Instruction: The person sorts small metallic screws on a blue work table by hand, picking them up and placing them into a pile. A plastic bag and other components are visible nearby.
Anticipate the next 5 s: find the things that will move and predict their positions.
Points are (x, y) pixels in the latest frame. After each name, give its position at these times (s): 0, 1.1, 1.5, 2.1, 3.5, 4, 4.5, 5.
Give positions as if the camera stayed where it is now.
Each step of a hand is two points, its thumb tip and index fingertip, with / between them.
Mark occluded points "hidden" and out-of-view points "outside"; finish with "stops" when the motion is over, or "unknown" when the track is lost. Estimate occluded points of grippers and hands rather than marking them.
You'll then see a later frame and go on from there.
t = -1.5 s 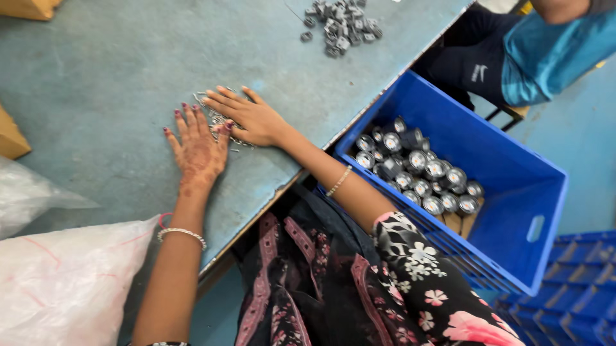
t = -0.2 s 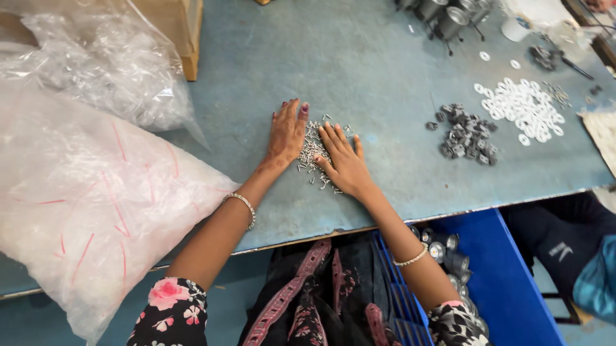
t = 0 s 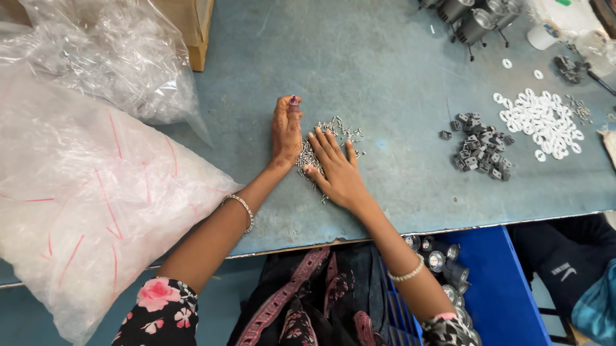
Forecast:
pile of small silver screws: (312, 157) (324, 170) stops
left hand: (294, 102)/(299, 102) (292, 109)/(297, 108) (301, 119)/(295, 107) (306, 128)/(294, 124) (280, 99)/(288, 103) (270, 99)/(279, 99) (269, 98)/(275, 103) (287, 105)/(290, 110)
right hand: (307, 168)/(313, 135) (364, 135)/(364, 134) (351, 118)/(351, 117) (354, 118)/(348, 116) (313, 103)/(309, 102) (298, 123)/(302, 121) (303, 136)/(304, 132) (316, 192)/(307, 181)

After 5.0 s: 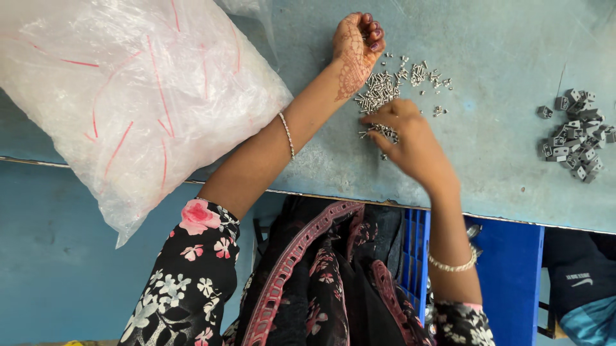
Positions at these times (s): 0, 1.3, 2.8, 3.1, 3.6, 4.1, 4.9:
left hand: (363, 15)/(364, 22) (375, 18)/(383, 22) (383, 33)/(400, 32) (385, 34)/(402, 33) (383, 31)/(398, 31) (379, 31)/(392, 30) (384, 27)/(402, 28)
right hand: (371, 137)/(367, 120) (375, 107)/(380, 101) (418, 69)/(417, 60) (421, 68)/(420, 62) (414, 40)/(414, 35) (416, 80)/(418, 75) (411, 47)/(412, 46)

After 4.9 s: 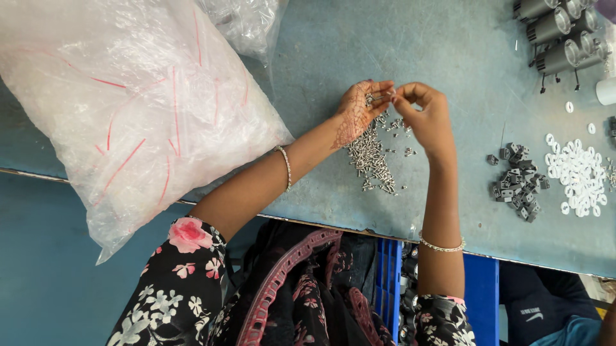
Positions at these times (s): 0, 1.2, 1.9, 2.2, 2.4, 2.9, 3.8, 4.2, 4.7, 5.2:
handful of small silver screws: (370, 98) (370, 107) (392, 135) (404, 145) (408, 140) (386, 124) (386, 123) stops
left hand: (369, 83)/(384, 85) (375, 87)/(371, 99) (401, 115)/(406, 124) (408, 125)/(435, 134) (405, 119)/(431, 129) (392, 105)/(387, 118) (392, 104)/(386, 117) stops
right hand: (397, 101)/(396, 100) (426, 160)/(423, 151) (425, 158)/(427, 155) (425, 147)/(424, 144) (439, 142)/(435, 135) (395, 185)/(399, 178) (401, 179)/(401, 175) (408, 183)/(404, 179) (395, 183)/(398, 181) (406, 182)/(402, 176)

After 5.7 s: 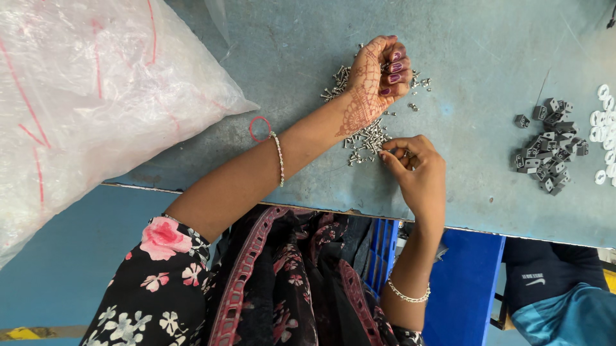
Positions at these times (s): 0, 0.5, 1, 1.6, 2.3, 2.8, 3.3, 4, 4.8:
handful of small silver screws: (385, 68) (383, 65) (380, 58) (382, 54) (382, 54) (383, 54) (380, 50) (402, 66) (380, 51)
left hand: (396, 37)/(387, 59) (395, 34)/(385, 56) (390, 24)/(380, 48) (391, 21)/(382, 47) (391, 22)/(383, 47) (393, 21)/(383, 46) (390, 15)/(382, 42) (397, 40)/(412, 43) (388, 22)/(377, 41)
right hand: (382, 154)/(387, 147) (382, 158)/(387, 152) (401, 150)/(399, 145) (349, 156)/(356, 141) (368, 140)/(362, 136) (353, 146)/(357, 140) (360, 137)/(354, 128) (425, 52)/(427, 47) (387, 129)/(383, 117)

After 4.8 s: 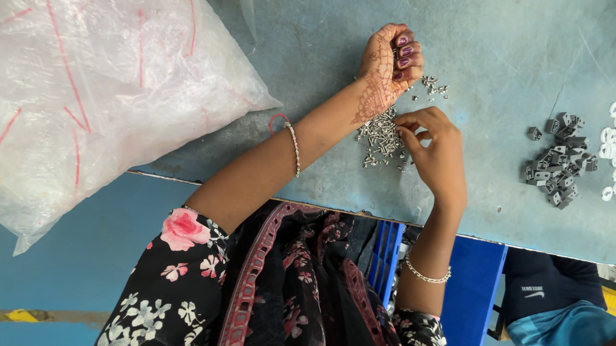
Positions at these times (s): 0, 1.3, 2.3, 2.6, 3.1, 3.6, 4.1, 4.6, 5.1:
handful of small silver screws: (397, 54) (411, 74) (402, 59) (402, 59) (403, 60) (405, 60) (417, 73) (389, 52) (392, 52)
left hand: (406, 26)/(394, 44) (421, 54)/(426, 60) (411, 41)/(408, 49) (412, 39)/(407, 50) (415, 41)/(407, 50) (415, 38)/(410, 49) (422, 49)/(449, 58) (396, 21)/(387, 45) (401, 19)/(388, 45)
right hand: (401, 129)/(398, 117) (443, 93)/(445, 90) (400, 128)/(401, 125) (381, 128)/(385, 118) (378, 126)/(393, 119) (410, 116)/(405, 115) (448, 68)/(444, 60) (395, 138)/(395, 131) (388, 138)/(393, 133)

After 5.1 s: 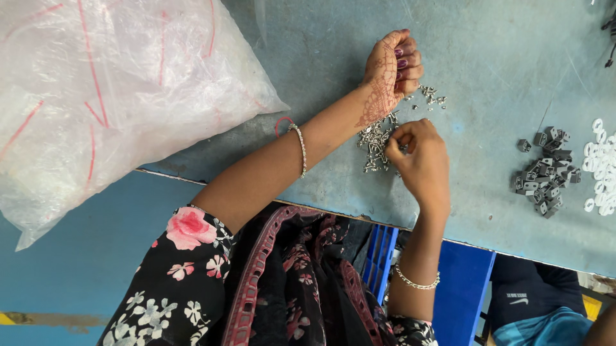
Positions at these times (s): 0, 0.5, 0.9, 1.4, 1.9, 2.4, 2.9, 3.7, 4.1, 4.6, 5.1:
right hand: (392, 144)/(397, 139) (419, 148)/(411, 142) (394, 154)/(394, 144) (427, 150)/(425, 147) (399, 154)/(405, 146) (405, 150)/(406, 146) (394, 151)/(398, 149) (450, 99)/(440, 93) (452, 96)/(440, 88) (435, 97)/(435, 92) (448, 92)/(445, 81)

